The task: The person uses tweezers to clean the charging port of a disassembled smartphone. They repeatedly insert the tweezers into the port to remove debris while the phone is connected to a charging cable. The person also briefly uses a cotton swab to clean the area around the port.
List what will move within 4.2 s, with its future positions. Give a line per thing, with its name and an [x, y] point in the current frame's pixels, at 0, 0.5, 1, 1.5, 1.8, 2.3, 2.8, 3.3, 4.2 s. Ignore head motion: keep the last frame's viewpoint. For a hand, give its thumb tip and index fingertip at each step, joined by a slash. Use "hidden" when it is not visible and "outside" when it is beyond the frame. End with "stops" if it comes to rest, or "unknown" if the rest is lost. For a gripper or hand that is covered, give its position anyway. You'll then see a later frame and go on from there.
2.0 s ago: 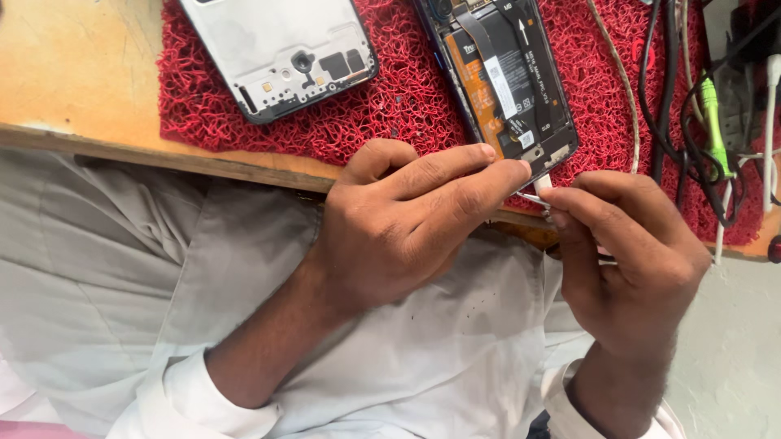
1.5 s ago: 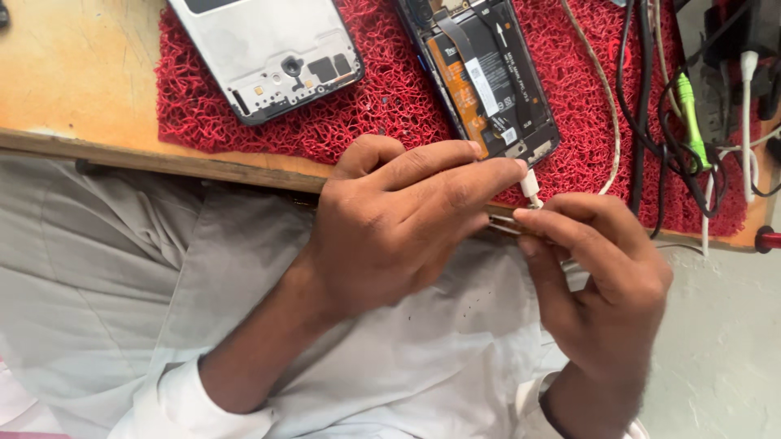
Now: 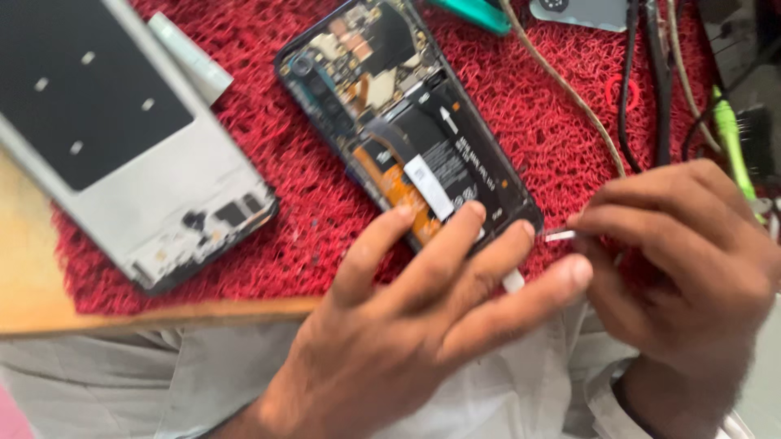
opened smartphone with exposed battery: [409, 132] [401, 160] [412, 162] [432, 137] [437, 138] [441, 146] [445, 147] [442, 151] [450, 155]
metal tweezers: [564, 234] [550, 265] [544, 265] [544, 289] [544, 301] [554, 302] [555, 297] [550, 298] [567, 257]
left hand: [497, 311]/[576, 267] [457, 274]/[539, 289] [486, 259]/[534, 279] [525, 291]/[557, 229] [559, 292]/[557, 194] [527, 275]/[547, 192] [508, 281]/[528, 224] [509, 281]/[523, 232] [502, 303]/[522, 259]
right hand: [579, 242]/[589, 209] [557, 265]/[566, 248] [561, 282]/[558, 253] [608, 305]/[554, 269] [615, 308]/[554, 285] [619, 302]/[565, 282] [601, 301]/[560, 276] [592, 308]/[551, 278] [573, 258]/[560, 235]

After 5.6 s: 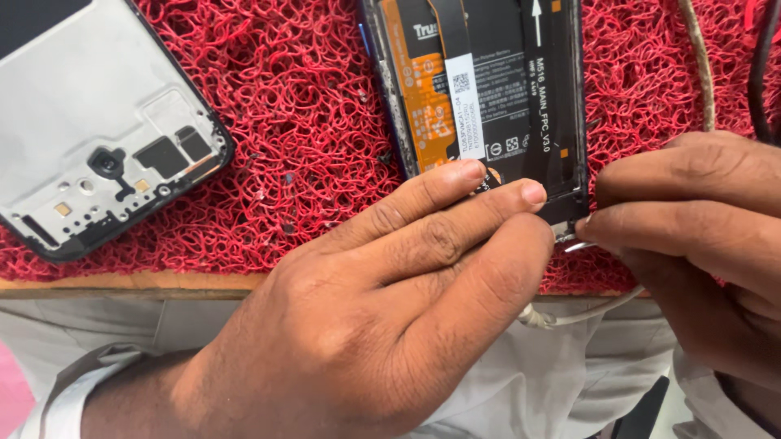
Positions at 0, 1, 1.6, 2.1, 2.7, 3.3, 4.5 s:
opened smartphone with exposed battery: [476, 67] [482, 74] [489, 78] [486, 94] [478, 88] [476, 85] [472, 60]
metal tweezers: [581, 245] [586, 224] [603, 211] [596, 207] [654, 227] [658, 241] [691, 242]
left hand: [503, 282]/[526, 220] [508, 286]/[541, 218] [494, 269]/[537, 219] [475, 275]/[531, 247] [466, 269]/[518, 248] [469, 264]/[525, 246] [444, 231]/[593, 158]
right hand: [589, 240]/[592, 220] [629, 235]/[615, 206] [631, 221]/[628, 183] [614, 207]/[630, 185] [595, 220]/[632, 196] [596, 217]/[625, 198] [628, 215]/[681, 176]

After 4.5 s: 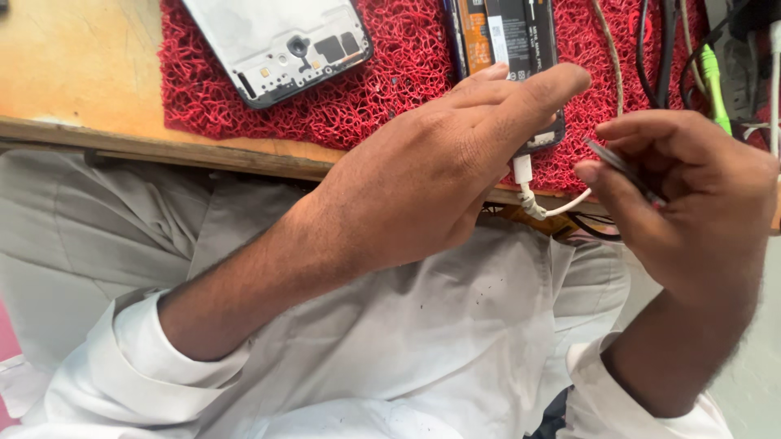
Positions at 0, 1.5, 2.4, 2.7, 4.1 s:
opened smartphone with exposed battery: [506, 37] [567, 11] [540, 31] [546, 34] [565, 19]
metal tweezers: [625, 172] [578, 226] hidden hidden hidden
left hand: [478, 163]/[571, 64] [534, 195]/[584, 127] [505, 219]/[564, 141] [516, 221]/[572, 151] [531, 209]/[580, 142]
right hand: [585, 164]/[609, 133] [587, 242]/[582, 216] [601, 222]/[605, 209] [681, 209]/[671, 198] [709, 213]/[709, 148]

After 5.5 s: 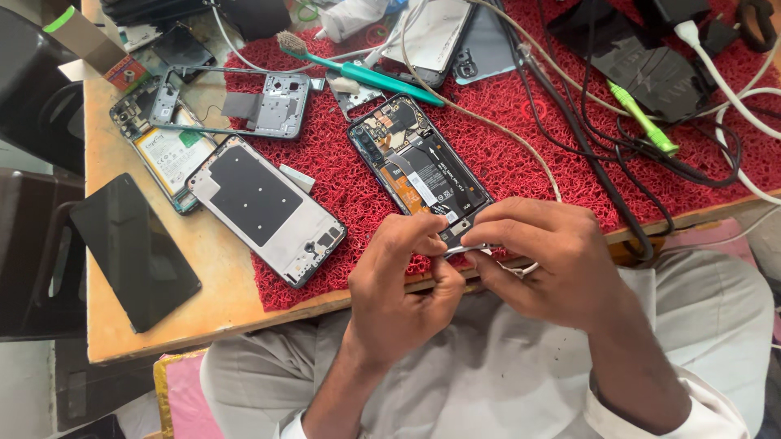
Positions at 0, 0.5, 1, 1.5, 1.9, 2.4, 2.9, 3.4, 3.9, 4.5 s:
opened smartphone with exposed battery: [417, 168] [419, 180] [419, 179] [399, 167] [385, 149] [378, 149] [412, 176] [415, 186] [403, 170] [393, 164]
metal tweezers: [473, 249] [539, 238] [569, 229] [515, 216] hidden hidden hidden [534, 305] [542, 252] [551, 193]
left hand: [440, 257]/[439, 218] [431, 248]/[415, 212] [442, 239]/[427, 202] [448, 249]/[439, 182] [425, 240]/[419, 175] [424, 233]/[426, 190] [440, 253]/[459, 236] [438, 252]/[448, 245] [440, 248]/[448, 240] [439, 266]/[442, 235]
right hand: [477, 258]/[473, 238] [532, 244]/[535, 225] [554, 237]/[554, 213] [539, 212]/[526, 203] [515, 250]/[521, 217] [503, 251]/[491, 208] [498, 261]/[490, 231] [509, 279]/[498, 246] [497, 261]/[480, 232] [546, 218]/[537, 189]

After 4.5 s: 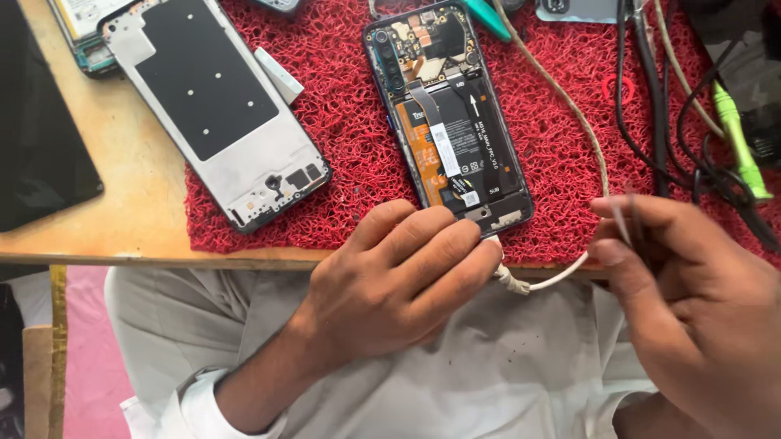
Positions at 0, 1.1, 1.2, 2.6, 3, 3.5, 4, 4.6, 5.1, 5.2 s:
opened smartphone with exposed battery: [448, 122] [411, 123] [408, 123] [389, 122] [387, 111] [390, 109] [391, 108] [404, 98] [439, 112] [441, 116]
metal tweezers: [625, 222] [497, 252] [497, 251] [490, 258] [486, 262] [488, 261] [483, 257] [468, 253] [471, 245] [491, 249]
left hand: [464, 279]/[486, 248] [417, 236]/[374, 151] [419, 237]/[367, 151] [414, 238]/[341, 156] [417, 237]/[334, 152] [417, 235]/[339, 152] [415, 231]/[347, 144] [416, 222]/[369, 128] [425, 240]/[382, 139] [419, 241]/[394, 151]
right hand: [605, 250]/[607, 209] [477, 251]/[480, 229] [476, 247]/[482, 224] [474, 254]/[487, 231] [470, 256]/[479, 233] [474, 258]/[482, 234] [468, 255]/[480, 235] [457, 259]/[474, 247] [462, 253]/[474, 235] [463, 241]/[489, 214]

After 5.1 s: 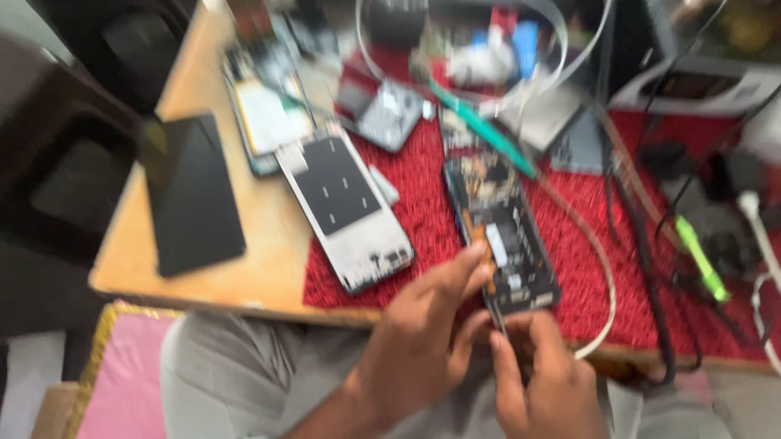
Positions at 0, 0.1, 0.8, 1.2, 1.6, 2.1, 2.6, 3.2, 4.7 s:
opened smartphone with exposed battery: [503, 232] [503, 234] [469, 244] [493, 264] [505, 280] [533, 303] [541, 258] [541, 271] [539, 263]
metal tweezers: [503, 332] [515, 339] [523, 322] [547, 320] [575, 317] [616, 313] [600, 322] [605, 339] [597, 290]
left hand: [482, 316]/[475, 243] [477, 316]/[479, 251] [492, 370]/[531, 297] [473, 338]/[500, 283] [469, 278]/[457, 218] [521, 310]/[507, 204] [529, 294]/[549, 223] [538, 303]/[545, 252] [534, 290]/[546, 225]
right hand: [496, 337]/[505, 324] [493, 330]/[513, 310] [474, 339]/[522, 281] [480, 345]/[543, 280] [492, 349]/[551, 287] [615, 332]/[616, 298] [593, 336]/[588, 304] [592, 351]/[588, 319] [608, 315]/[597, 279]

